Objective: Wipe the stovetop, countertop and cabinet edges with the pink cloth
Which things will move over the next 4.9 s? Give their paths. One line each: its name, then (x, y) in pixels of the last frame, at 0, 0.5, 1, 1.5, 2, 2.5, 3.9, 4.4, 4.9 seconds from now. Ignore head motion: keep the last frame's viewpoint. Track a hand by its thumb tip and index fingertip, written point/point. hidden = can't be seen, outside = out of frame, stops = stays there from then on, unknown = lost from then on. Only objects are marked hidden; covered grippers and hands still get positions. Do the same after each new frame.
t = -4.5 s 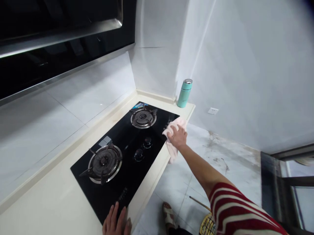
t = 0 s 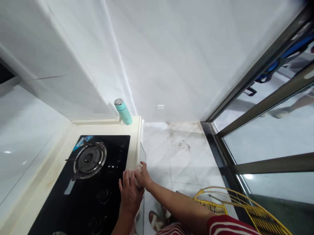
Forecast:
pink cloth: (137, 175) (138, 153) (140, 126) (138, 130) (133, 173) (129, 198) (106, 139) (120, 142) (143, 137)
right hand: (134, 172)/(139, 161) (136, 150)/(141, 145) (138, 126)/(142, 123) (138, 129)/(141, 127) (134, 171)/(137, 166) (127, 178)/(128, 175) (97, 138)/(95, 133) (117, 142)/(112, 135) (145, 133)/(140, 129)

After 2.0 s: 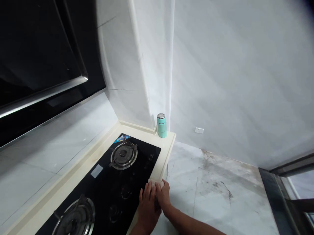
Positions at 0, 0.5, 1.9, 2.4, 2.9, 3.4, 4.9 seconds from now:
pink cloth: (156, 184) (150, 205) (140, 142) (151, 149) (174, 154) (173, 141) (142, 185)
left hand: (158, 202)/(155, 186) (153, 210)/(146, 191) (146, 215)/(143, 205) (141, 214)/(142, 203) (142, 212)/(143, 201) (142, 212)/(143, 202) (143, 218)/(139, 206)
right hand: (158, 183)/(161, 180) (153, 185)/(153, 184) (133, 139)/(133, 134) (148, 148)/(146, 141) (178, 151)/(173, 145) (174, 144)/(171, 138) (148, 198)/(140, 194)

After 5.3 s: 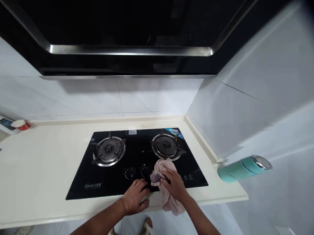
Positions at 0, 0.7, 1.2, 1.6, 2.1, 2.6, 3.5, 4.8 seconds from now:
pink cloth: (166, 183) (156, 175) (168, 184) (188, 185) (134, 204) (102, 194) (117, 180) (132, 166)
left hand: (147, 202)/(150, 192) (148, 206)/(150, 193) (147, 203)/(150, 192) (147, 203)/(150, 192) (124, 215)/(122, 200) (100, 190)/(99, 184) (119, 176)/(124, 166) (141, 171)/(143, 168)
right hand: (163, 179)/(160, 172) (147, 160)/(143, 159) (167, 177)/(162, 172) (185, 181)/(184, 175) (132, 204)/(128, 201) (107, 175)/(105, 176) (176, 179)/(179, 175) (177, 178)/(179, 174)

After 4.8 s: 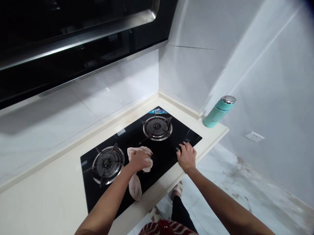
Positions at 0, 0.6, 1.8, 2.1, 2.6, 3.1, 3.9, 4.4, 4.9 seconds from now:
pink cloth: (138, 166) (135, 154) (130, 144) (128, 144) (138, 155) (134, 166) (123, 195) (101, 215) (135, 196)
left hand: (149, 165)/(149, 161) (144, 143)/(145, 138) (133, 134)/(129, 129) (131, 132)/(126, 129) (145, 150)/(144, 145) (139, 162)/(137, 154) (124, 207)/(121, 195) (98, 218)/(93, 211) (145, 201)/(142, 190)

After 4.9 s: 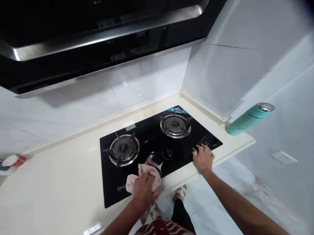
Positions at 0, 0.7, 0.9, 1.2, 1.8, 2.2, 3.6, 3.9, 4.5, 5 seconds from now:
pink cloth: (146, 180) (156, 182) (152, 180) (160, 183) (191, 159) (190, 154) (192, 162) (189, 169) (210, 146) (201, 147)
left hand: (156, 187)/(154, 177) (152, 190)/(149, 176) (146, 189)/(147, 179) (135, 186)/(136, 179) (136, 179)/(138, 174) stops
right hand: (196, 150)/(196, 146) (183, 174)/(182, 164) (152, 207)/(151, 185) (171, 184)/(169, 176) (189, 148)/(189, 145) (179, 149)/(176, 147) (177, 154)/(178, 153) (172, 177)/(173, 175) (214, 130)/(209, 133) (199, 148)/(198, 143)

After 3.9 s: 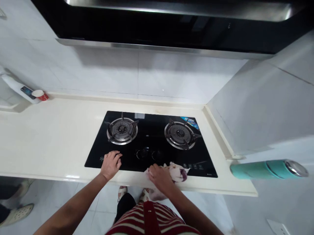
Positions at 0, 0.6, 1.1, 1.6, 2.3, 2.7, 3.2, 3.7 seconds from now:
pink cloth: (169, 177) (201, 169) (192, 165) (175, 173) (201, 153) (174, 165) (122, 187) hidden
left hand: (119, 159)/(122, 155) (119, 158)/(122, 155) (119, 158)/(122, 155) (119, 157)/(122, 154) (119, 158)/(122, 154) (120, 159)/(123, 155) (119, 159)/(122, 156) (104, 156)/(107, 154)
right hand: (150, 174)/(151, 173) (214, 157)/(207, 156) (189, 165)/(192, 161) (171, 173)/(174, 172) (190, 151)/(197, 148) (164, 165)/(172, 160) (119, 196)/(122, 186) unknown

